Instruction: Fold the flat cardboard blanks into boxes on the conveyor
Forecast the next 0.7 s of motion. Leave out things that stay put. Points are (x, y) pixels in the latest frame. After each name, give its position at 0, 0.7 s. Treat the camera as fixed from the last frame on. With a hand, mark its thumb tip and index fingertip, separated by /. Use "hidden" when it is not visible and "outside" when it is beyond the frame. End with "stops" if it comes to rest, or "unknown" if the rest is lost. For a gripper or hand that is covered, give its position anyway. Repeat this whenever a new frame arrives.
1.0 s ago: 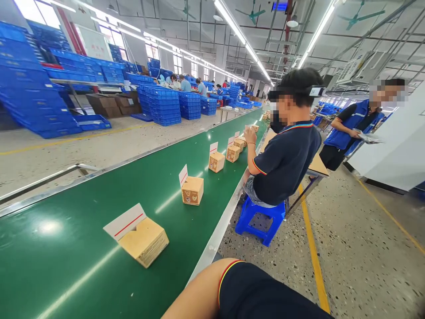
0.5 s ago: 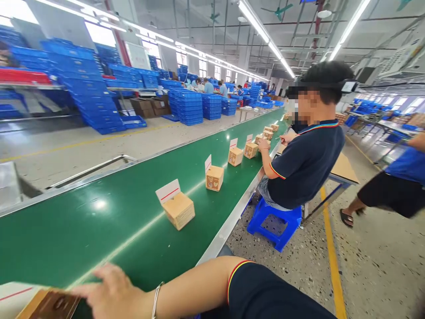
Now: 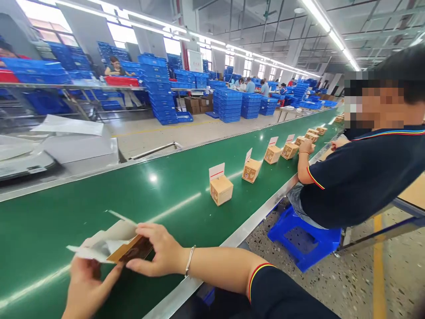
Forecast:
small tan printed cardboard box: (116, 246) (159, 215)
left hand: (124, 255)/(101, 235) (155, 231)/(158, 222)
right hand: (120, 274)/(129, 231) (160, 232)/(158, 218)

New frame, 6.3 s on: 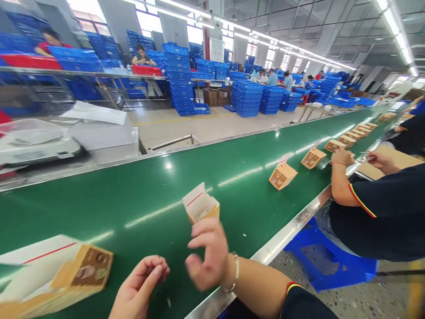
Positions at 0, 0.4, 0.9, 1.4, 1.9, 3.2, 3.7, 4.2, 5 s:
small tan printed cardboard box: (203, 208) (203, 208) (233, 204) (247, 197) (249, 197) (274, 187) stops
small tan printed cardboard box: (70, 273) (70, 273) (70, 273) (70, 273) (70, 273) (201, 219) (215, 204) (287, 177) (287, 177)
small tan printed cardboard box: hidden outside outside outside outside outside outside outside (188, 226)
left hand: (159, 264)/(158, 263) (212, 231)/(203, 208) (225, 205)/(216, 189) (234, 196)/(232, 193) (241, 191)/(235, 186) (189, 215)/(190, 200) unknown
right hand: (183, 261)/(186, 247) (237, 180)/(233, 180) (237, 195)/(227, 191) (242, 190)/(240, 192) (245, 190)/(249, 185) (214, 213)/(212, 193) (218, 194)/(224, 190) (222, 205)/(233, 192) (189, 224)/(190, 222)

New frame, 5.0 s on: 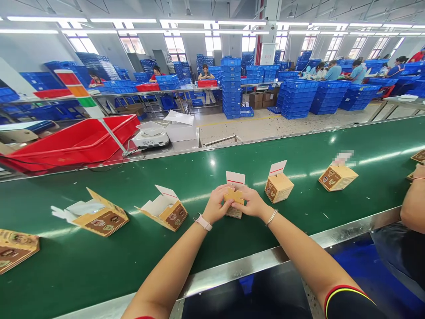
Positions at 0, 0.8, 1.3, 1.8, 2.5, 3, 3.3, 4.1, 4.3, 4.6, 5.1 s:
small tan printed cardboard box: (234, 200) (255, 199) (264, 196) (361, 158) stops
small tan printed cardboard box: (166, 213) (166, 213) (166, 213) (213, 200) (229, 202) (272, 190) stops
small tan printed cardboard box: (100, 215) (100, 215) (100, 215) (100, 215) (100, 215) (100, 215) (188, 196) (210, 194) (213, 194) (221, 191) (232, 192)
left hand: (233, 199)/(236, 192) (247, 190)/(237, 179) (258, 190)/(254, 185) (198, 197)/(196, 190) (229, 196)/(226, 191) (170, 200)/(140, 195) (181, 195)/(174, 186) (205, 194)/(209, 192) (208, 195)/(209, 195) (212, 188)/(213, 185) (225, 184)/(215, 176)
right hand: (231, 205)/(232, 205) (249, 192)/(257, 187) (267, 189)/(273, 184) (215, 219)/(216, 195) (230, 198)/(236, 190) (222, 213)/(234, 197) (191, 215)/(194, 191) (197, 201)/(202, 195) (200, 202)/(204, 191) (213, 190)/(213, 191) (230, 187)/(238, 183)

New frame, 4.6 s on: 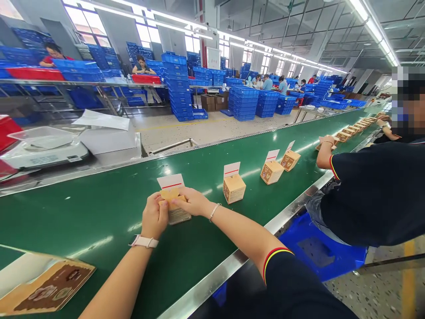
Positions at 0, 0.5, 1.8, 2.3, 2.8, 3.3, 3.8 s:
small tan printed cardboard box: (175, 203) (189, 200) (224, 173) stops
small tan printed cardboard box: (43, 284) (43, 284) (43, 284) (43, 284) (43, 284) (166, 208) (183, 201)
left hand: (165, 201)/(165, 197) (182, 192)/(167, 186) unknown
right hand: (166, 203)/(167, 203) (188, 194)/(197, 188) (161, 265)/(162, 249) (164, 262)/(164, 250) (173, 247)/(184, 215) (178, 224)/(172, 204) (192, 200)/(192, 201)

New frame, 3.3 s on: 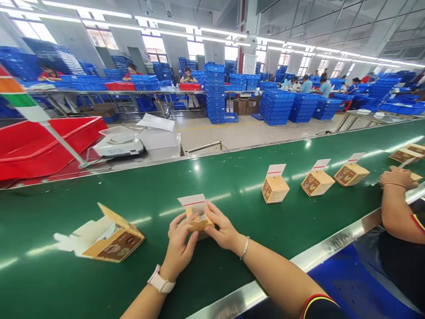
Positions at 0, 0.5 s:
small tan printed cardboard box: (198, 220) (214, 214)
left hand: (195, 231)/(199, 220) (212, 204)/(204, 199)
right hand: (203, 230)/(200, 208) (218, 208)/(218, 208)

